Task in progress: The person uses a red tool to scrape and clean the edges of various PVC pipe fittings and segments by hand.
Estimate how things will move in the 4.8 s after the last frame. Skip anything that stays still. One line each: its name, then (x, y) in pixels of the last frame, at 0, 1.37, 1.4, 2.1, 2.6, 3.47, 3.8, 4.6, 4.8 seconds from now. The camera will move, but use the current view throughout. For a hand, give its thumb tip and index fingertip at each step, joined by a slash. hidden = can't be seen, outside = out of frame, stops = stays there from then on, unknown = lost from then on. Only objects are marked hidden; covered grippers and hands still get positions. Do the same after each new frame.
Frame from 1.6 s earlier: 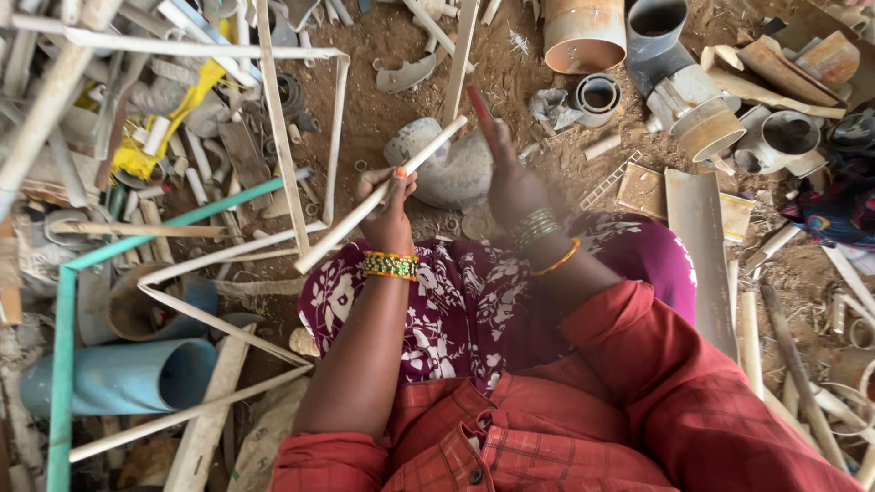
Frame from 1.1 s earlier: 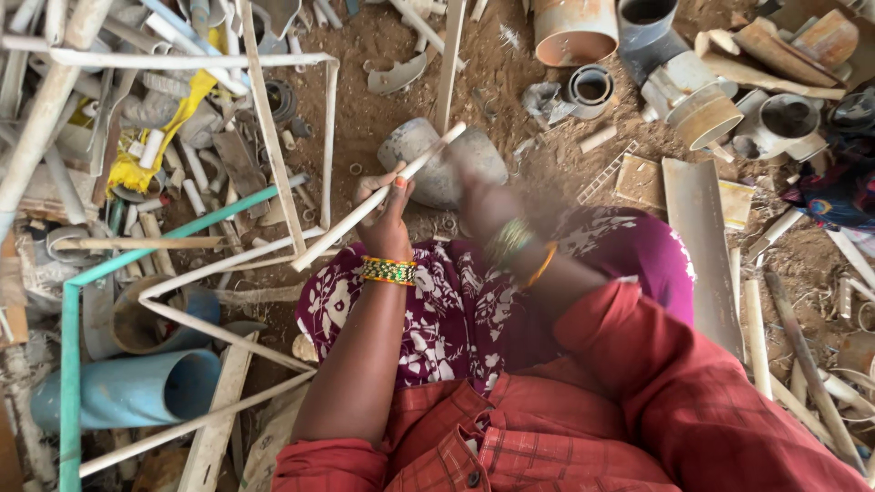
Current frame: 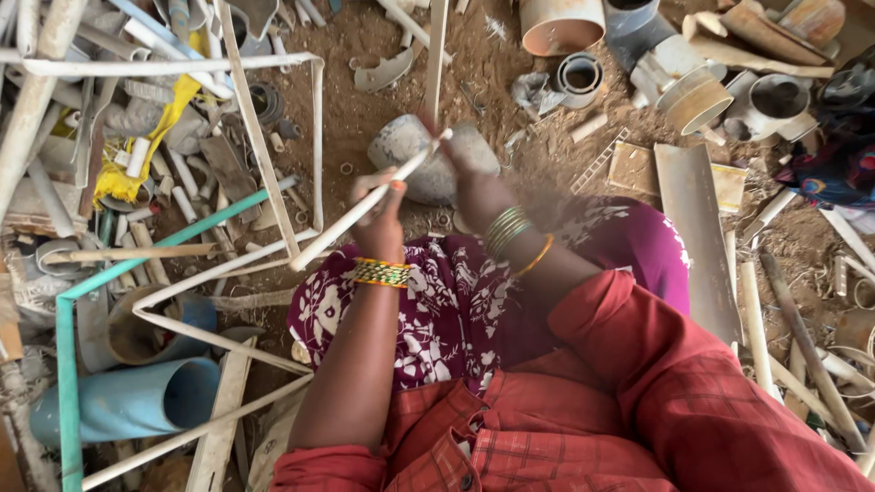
thin white PVC pipe segment: (372, 200) (357, 204) (357, 205) (363, 205) (355, 201) (386, 187) (389, 185) (368, 176) (380, 174)
red scraping blade tool: (440, 139) (416, 165) (425, 160) (448, 165) (478, 135) (420, 142) (414, 143) (477, 104) (498, 95)
left hand: (397, 182)/(390, 182) (385, 185)/(380, 186) (387, 187)/(382, 189) (387, 192)/(380, 194) (375, 186)/(365, 187) (411, 176)/(401, 180) (414, 175)/(408, 181) (379, 169)/(370, 171) (383, 168)/(380, 166)
right hand: (472, 190)/(459, 149) (445, 210)/(438, 164) (451, 204)/(444, 159) (461, 203)/(453, 153) (471, 171)/(495, 133) (456, 183)/(444, 146) (443, 189)/(434, 153) (469, 146)/(482, 103) (484, 119)/(482, 103)

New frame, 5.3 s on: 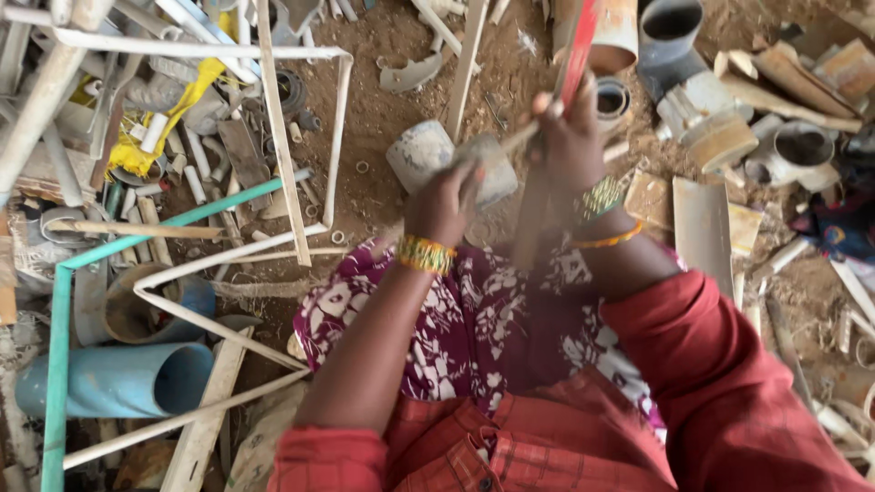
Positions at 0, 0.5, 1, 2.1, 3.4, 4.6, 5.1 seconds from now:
thin white PVC pipe segment: (479, 164) (444, 162) (444, 159) (438, 156) (450, 159) (444, 165) (458, 161)
red scraping blade tool: (574, 66) (478, 139) (537, 61) (550, 20) (461, 110) (540, 49) (457, 99)
left hand: (480, 172)/(478, 164) (467, 149)/(457, 139) (477, 151)/(468, 133) (470, 150)/(463, 137) (474, 150)/(467, 132) (472, 155)/(463, 142) (472, 153)/(470, 143)
right hand: (547, 97)/(563, 65) (509, 168)/(482, 130) (544, 107)/(555, 54) (568, 108)/(571, 53) (515, 155)/(485, 110) (561, 104)/(553, 74) (514, 143)/(490, 100)

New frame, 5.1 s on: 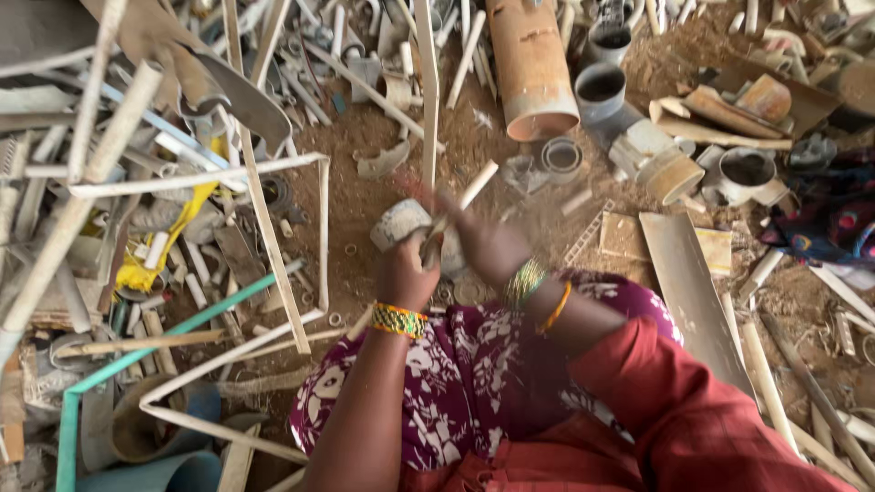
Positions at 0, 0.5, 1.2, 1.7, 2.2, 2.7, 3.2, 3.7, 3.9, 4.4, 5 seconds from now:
thin white PVC pipe segment: (428, 246) (427, 249) (431, 245) (437, 238) (430, 236) (429, 225) (436, 233) (389, 220) (376, 224) (394, 225) (399, 221)
red scraping blade tool: (421, 194) (473, 143) (475, 139) (465, 186) (435, 187) (416, 208) (444, 186) (481, 151) (432, 191) (414, 206) (516, 134)
left hand: (439, 238)/(436, 229) (438, 244)/(432, 232) (440, 242)/(438, 229) (447, 242)/(440, 229) (436, 240)/(433, 228) (435, 230)/(429, 216) (442, 239)/(435, 227) (405, 216)/(403, 206) (396, 217)/(391, 211) (400, 223)/(398, 216) (400, 232)/(399, 229)
right hand: (476, 224)/(449, 192) (499, 185)/(487, 154) (487, 191)/(472, 154) (484, 203)/(462, 169) (471, 218)/(453, 182) (454, 233)/(437, 194) (473, 209)/(453, 175) (494, 196)/(501, 153) (461, 232)/(456, 191) (444, 231)/(434, 190) (515, 157)/(525, 126)

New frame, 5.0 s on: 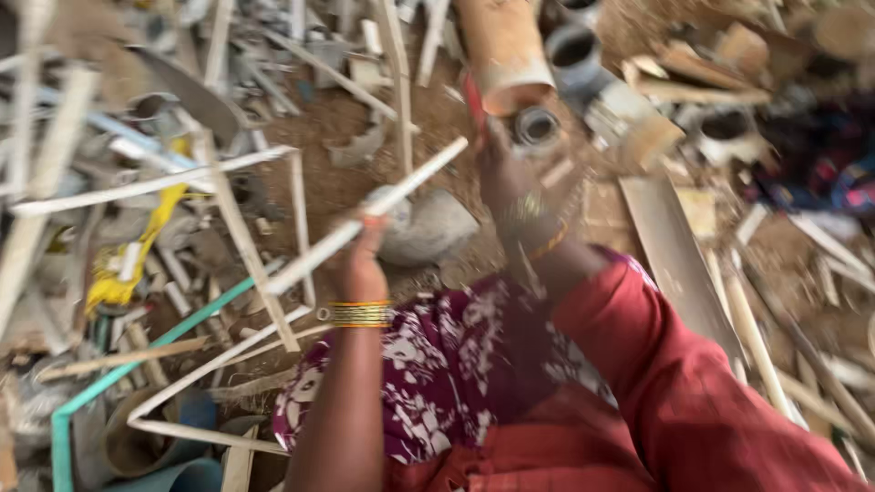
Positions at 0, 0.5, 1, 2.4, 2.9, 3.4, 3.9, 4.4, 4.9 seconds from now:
thin white PVC pipe segment: (369, 215) (413, 205) hidden hidden hidden hidden hidden hidden hidden
red scraping blade tool: (476, 112) (529, 106) hidden (585, 98) (576, 112) (528, 123) (469, 145) (478, 140) (465, 160)
grey PVC reducer fitting: (536, 128) (536, 128) (536, 128) (613, 102) (616, 110) (495, 135) (444, 161) (444, 148) (445, 179)
left hand: (371, 226)/(370, 223) (378, 218)/(396, 215) (404, 227)/(408, 220) (438, 345)/(438, 325) (430, 344)/(433, 318) (441, 282)/(443, 268) (393, 235)/(398, 226) (382, 227)/(387, 218) (380, 225)/(383, 217)
right hand: (478, 137)/(482, 104) (500, 144)/(525, 91) (850, 285)/(853, 256) (609, 127)/(601, 112) (600, 138)/(600, 131) (510, 157)/(511, 158) (455, 174)/(458, 177) (463, 173)/(465, 181) (460, 191)/(464, 195)

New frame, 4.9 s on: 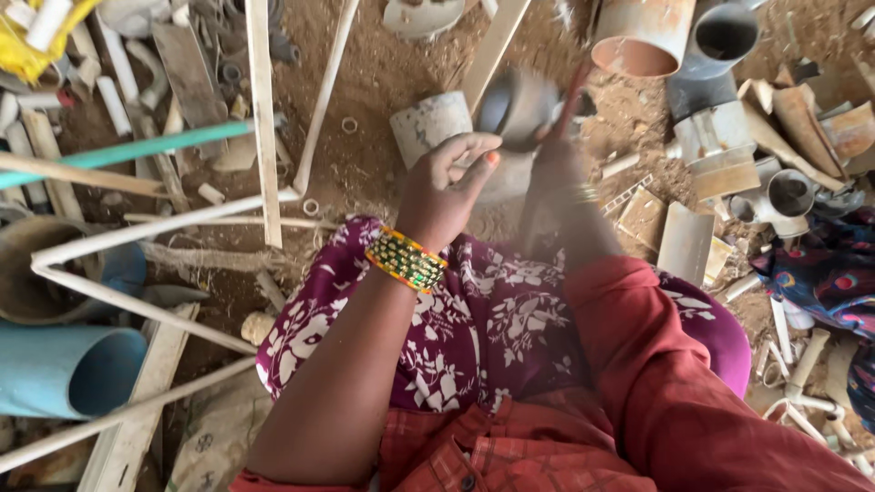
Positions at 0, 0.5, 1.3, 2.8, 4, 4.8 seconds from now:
red scraping blade tool: (570, 102) (579, 107) (576, 110) (553, 113) (568, 109) (523, 140)
grey PVC reducer fitting: (520, 108) (514, 144) (526, 143) (517, 141) (518, 133) (506, 148)
left hand: (495, 157)/(496, 144) (517, 175)/(500, 167) (545, 187)/(522, 172) (534, 193)/(514, 164) (531, 184)/(504, 146) (536, 182)/(503, 147)
right hand: (543, 136)/(544, 143) (534, 182)/(535, 172) (590, 190)/(589, 131) (590, 183)/(580, 167) (594, 171)/(602, 131) (567, 189)/(564, 160)

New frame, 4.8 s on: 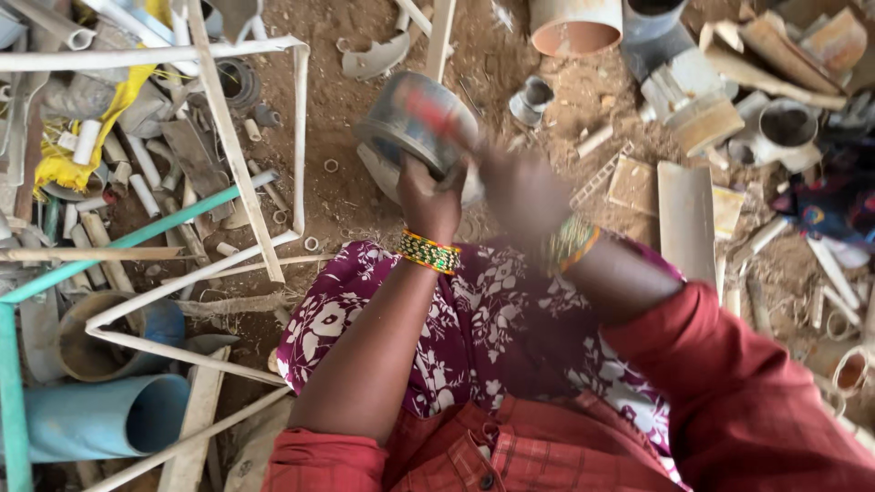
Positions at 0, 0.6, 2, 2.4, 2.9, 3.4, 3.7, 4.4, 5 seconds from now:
red scraping blade tool: (440, 118) (444, 123) (442, 115) (465, 85) (457, 87) (471, 90) (451, 113) (453, 116) (502, 68)
grey PVC reducer fitting: (416, 123) (419, 116) (412, 108) (407, 103) (402, 99) (400, 96) (407, 108) (434, 103) (424, 101)
left hand: (468, 152)/(434, 131) (469, 157)/(439, 132) (459, 149)/(423, 106) (450, 160)/(425, 132) (450, 158)/(414, 124) (445, 155)/(407, 116) (450, 151)/(405, 107) (472, 154)/(447, 115) (466, 169)/(439, 122)
right hand: (490, 148)/(477, 125) (482, 159)/(463, 117) (496, 163)/(491, 153) (498, 137)/(499, 142) (498, 149)/(475, 120) (482, 182)/(494, 172) (489, 146)/(470, 110) (496, 143)/(478, 126) (531, 122)/(515, 66)

